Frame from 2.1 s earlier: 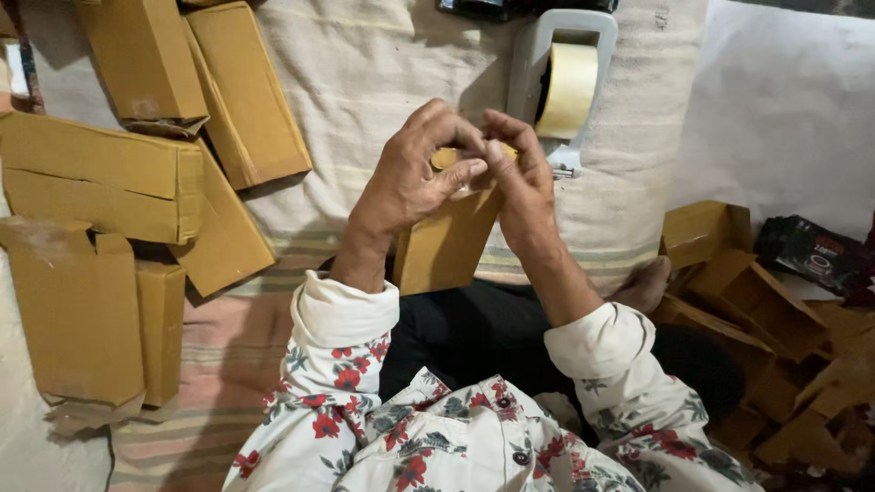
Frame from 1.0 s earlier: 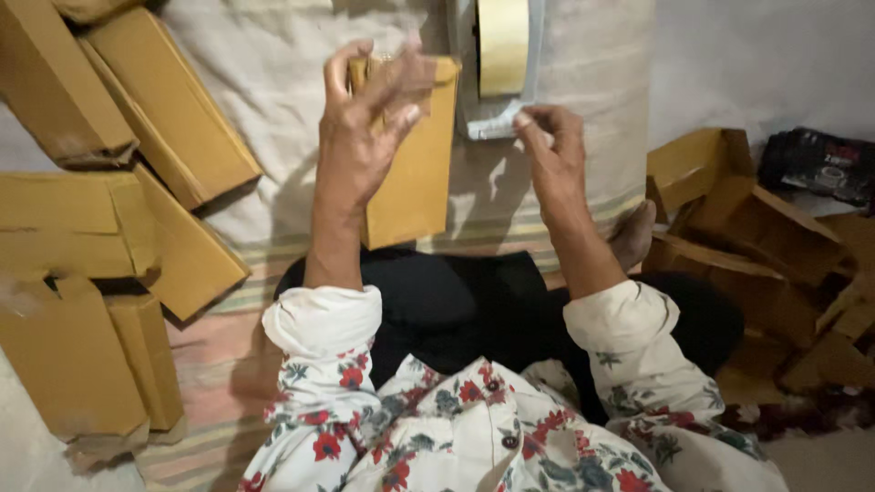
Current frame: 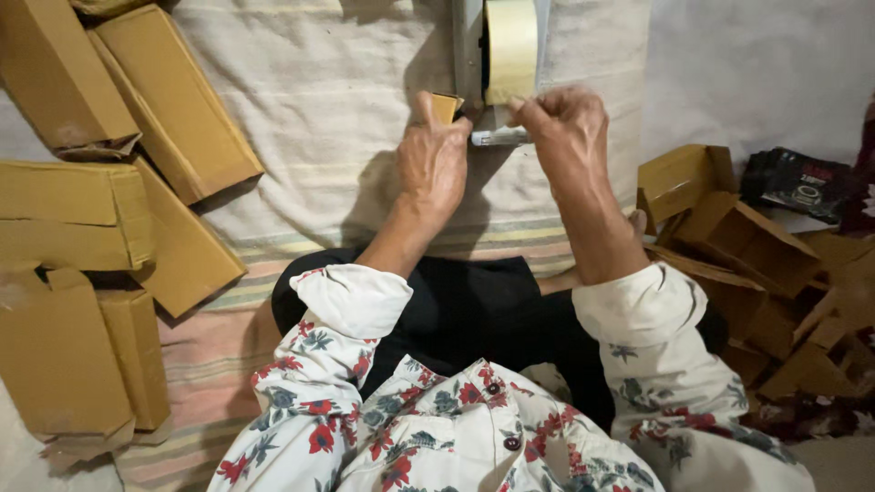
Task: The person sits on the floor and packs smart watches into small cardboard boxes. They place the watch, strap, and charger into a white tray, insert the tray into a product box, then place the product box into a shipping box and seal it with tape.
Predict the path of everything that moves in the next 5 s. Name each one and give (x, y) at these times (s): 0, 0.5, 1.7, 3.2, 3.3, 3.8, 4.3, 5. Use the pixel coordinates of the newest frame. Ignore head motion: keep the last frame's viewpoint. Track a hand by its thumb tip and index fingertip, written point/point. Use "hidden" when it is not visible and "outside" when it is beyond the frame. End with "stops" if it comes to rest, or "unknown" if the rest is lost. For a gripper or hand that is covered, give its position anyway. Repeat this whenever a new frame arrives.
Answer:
brown cardboard shipping box: (442, 112) (440, 106) (442, 117) (475, 141) (476, 140) (458, 138) (450, 155) (484, 184)
strip of clear tape: (507, 109) (502, 142) (496, 147) (484, 147) (487, 143) (470, 129) (438, 129) hidden
left hand: (454, 133)/(461, 128) (449, 130)/(460, 123) (451, 145)/(375, 69) (474, 182)/(448, 142) (473, 179)/(448, 143) (457, 178)/(425, 138) (448, 144)/(402, 99) (470, 131)/(430, 110)
right hand: (519, 100)/(523, 116) (509, 161)/(505, 181) (506, 163)/(495, 191) (464, 169)/(477, 181) (468, 169)/(476, 179) (554, 156)/(537, 145) (524, 104)/(493, 106) (499, 169)/(520, 163)

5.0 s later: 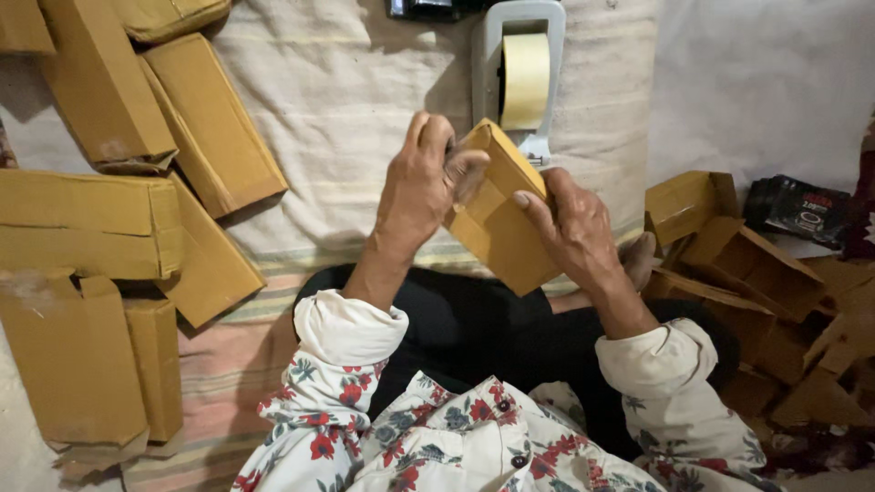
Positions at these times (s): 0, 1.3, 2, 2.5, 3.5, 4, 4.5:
brown cardboard shipping box: (503, 208) (417, 192) (409, 149) (418, 154) (419, 169) (384, 137) (387, 141)
left hand: (493, 159)/(454, 138) (432, 111)/(382, 96) (464, 152)/(411, 98) (446, 124)/(416, 64) (392, 125)/(393, 82) (343, 129)/(320, 93) (381, 152)/(329, 90)
right hand: (518, 194)/(538, 188) (442, 233)/(423, 247) (447, 206)/(430, 234) (452, 209)/(441, 231) (454, 225)/(443, 238) (447, 151)/(455, 129) (421, 156)/(450, 120)

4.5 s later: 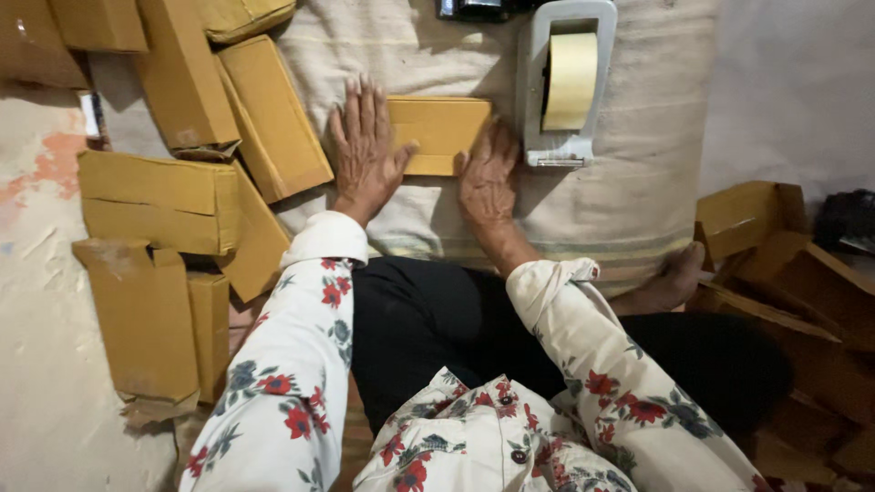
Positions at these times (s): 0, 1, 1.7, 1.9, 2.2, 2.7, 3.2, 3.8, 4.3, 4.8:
brown cardboard shipping box: (425, 135) (429, 134) (432, 145) (414, 152) (413, 148) (414, 140) (449, 220) (509, 341) (497, 397) (507, 396)
left hand: (419, 146)/(375, 87) (421, 179)/(409, 92) (426, 155)/(400, 119) (422, 121)/(388, 126) (397, 97)/(386, 112) (394, 91)/(388, 113) (417, 167)/(398, 172) (430, 320)/(425, 304) (436, 365)/(413, 355) (434, 354)/(441, 315)
right hand: (457, 151)/(487, 117) (448, 160)/(468, 92) (443, 143)/(476, 121) (431, 128)/(454, 96) (387, 165)/(407, 104) (443, 166)/(476, 116) (496, 226)/(513, 192) (571, 345)/(578, 314) (563, 391)/(563, 366) (583, 416)/(571, 395)

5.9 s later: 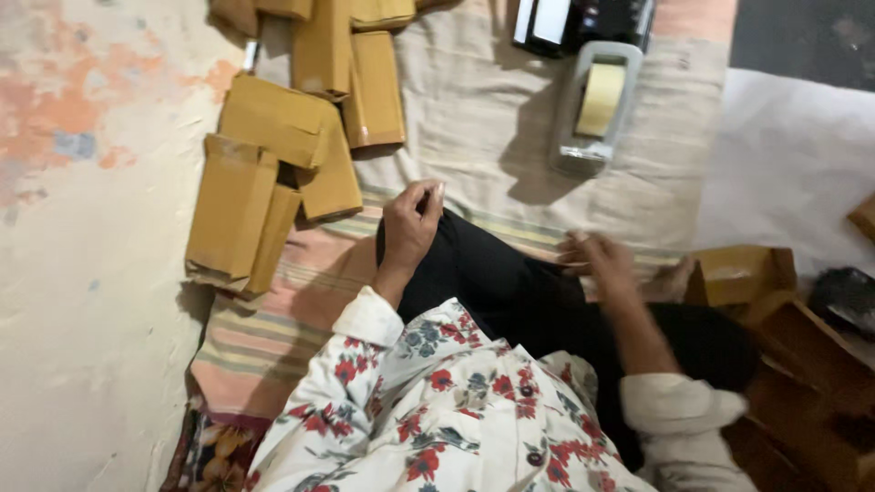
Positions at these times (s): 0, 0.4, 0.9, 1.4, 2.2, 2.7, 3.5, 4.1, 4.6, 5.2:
brown cardboard shipping box with open flap: (321, 41) (321, 41) (327, 36) (449, 73) (409, 128) (409, 104) (388, 91) stops
black smart watch box lid: hidden hidden hidden hidden hidden hidden (484, 58) (475, 87) (495, 95) (495, 131)
white tray with watch, orange strap and charger: hidden hidden hidden hidden hidden hidden (529, 82) (503, 115) (505, 115) (516, 148)
left hand: (439, 189)/(437, 188) (411, 107)/(402, 99) (346, 55)/(308, 25) (405, 86)/(421, 62) (442, 134)/(401, 73) (440, 110)/(400, 65) (496, 97)/(500, 92) (473, 97)/(489, 107) (493, 114)/(492, 113) (500, 140)/(476, 129)
right hand: (578, 235)/(568, 239) (515, 237)/(518, 241) (518, 234)/(520, 237) (522, 233)/(524, 237) (530, 112)/(537, 107) (537, 31)/outside (579, 115)/(528, 101) (533, 127)/(521, 124) (491, 149)/(507, 127) (521, 174)/(516, 165)

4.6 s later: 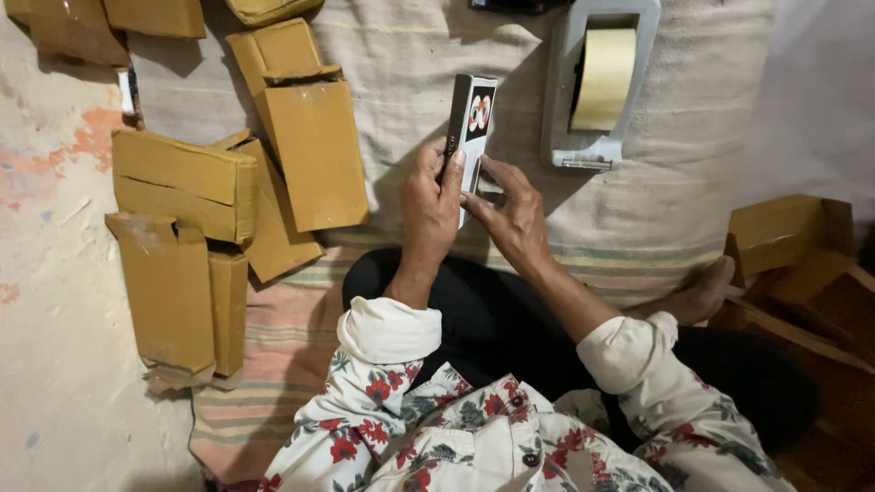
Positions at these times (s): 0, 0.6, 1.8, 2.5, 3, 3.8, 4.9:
black smart watch box lid: (458, 116) (469, 138) (423, 130) stops
white tray with watch, orange strap and charger: (477, 144) (499, 155) (497, 158) (552, 198) (490, 135) (562, 196) (568, 178)
left hand: (459, 152)/(459, 141) (476, 153)/(444, 136) (466, 131)/(487, 114) (513, 174)/(543, 162) (447, 118)/(463, 114) (522, 181)/(540, 165) (474, 151)/(513, 164)
right hand: (464, 195)/(482, 153) (510, 193)/(503, 175) (514, 199)/(514, 187) (483, 262)/(528, 154) (466, 295)/(483, 211) (652, 132)/(629, 161) (463, 263)/(493, 175)

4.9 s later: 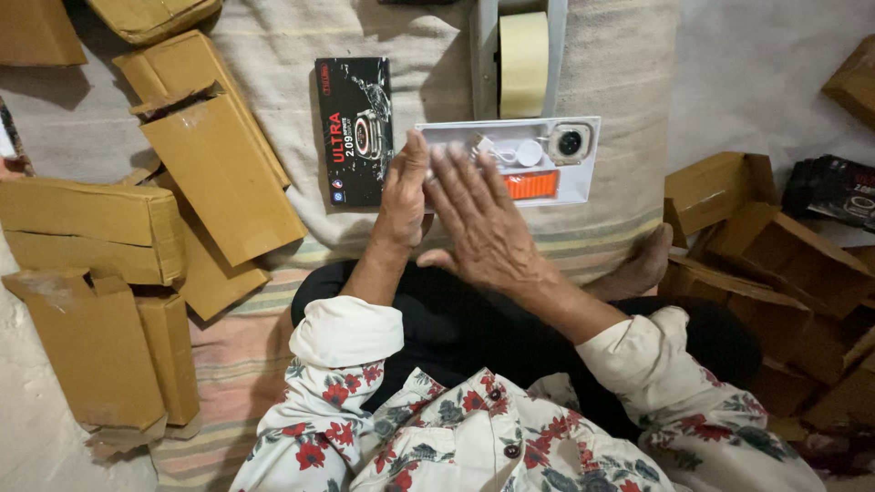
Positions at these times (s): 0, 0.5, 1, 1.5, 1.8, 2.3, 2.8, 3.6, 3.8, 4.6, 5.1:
black smart watch box lid: (354, 133) (354, 133) (354, 133) (354, 133) (354, 120) (354, 110) (332, 91) (363, 104) (367, 100) (390, 95) (415, 112)
white tray with watch, orange strap and charger: (507, 161) (463, 122) (470, 134) (505, 121) (508, 109) (506, 109) (526, 102) (575, 163) (611, 171) (518, 189) (491, 148)
left hand: (410, 146)/(453, 154) (354, 119)/(395, 100) (367, 121)/(400, 103) (406, 130)/(439, 123) (385, 127)/(324, 99) (396, 152)/(316, 92) (382, 130)/(296, 82) (395, 129)/(338, 93) (395, 130)/(342, 94) (418, 131)/(371, 78) (433, 161)/(387, 90)
right hand: (416, 261)/(433, 168) (442, 223)/(490, 143) (518, 149)/(594, 79) (527, 155)/(512, 147) (536, 144)/(518, 141) (534, 140)/(521, 141) (547, 140)/(544, 129) (631, 163)/(581, 129) (687, 153)/(605, 108) (579, 154)/(491, 140) (537, 137)/(513, 114)

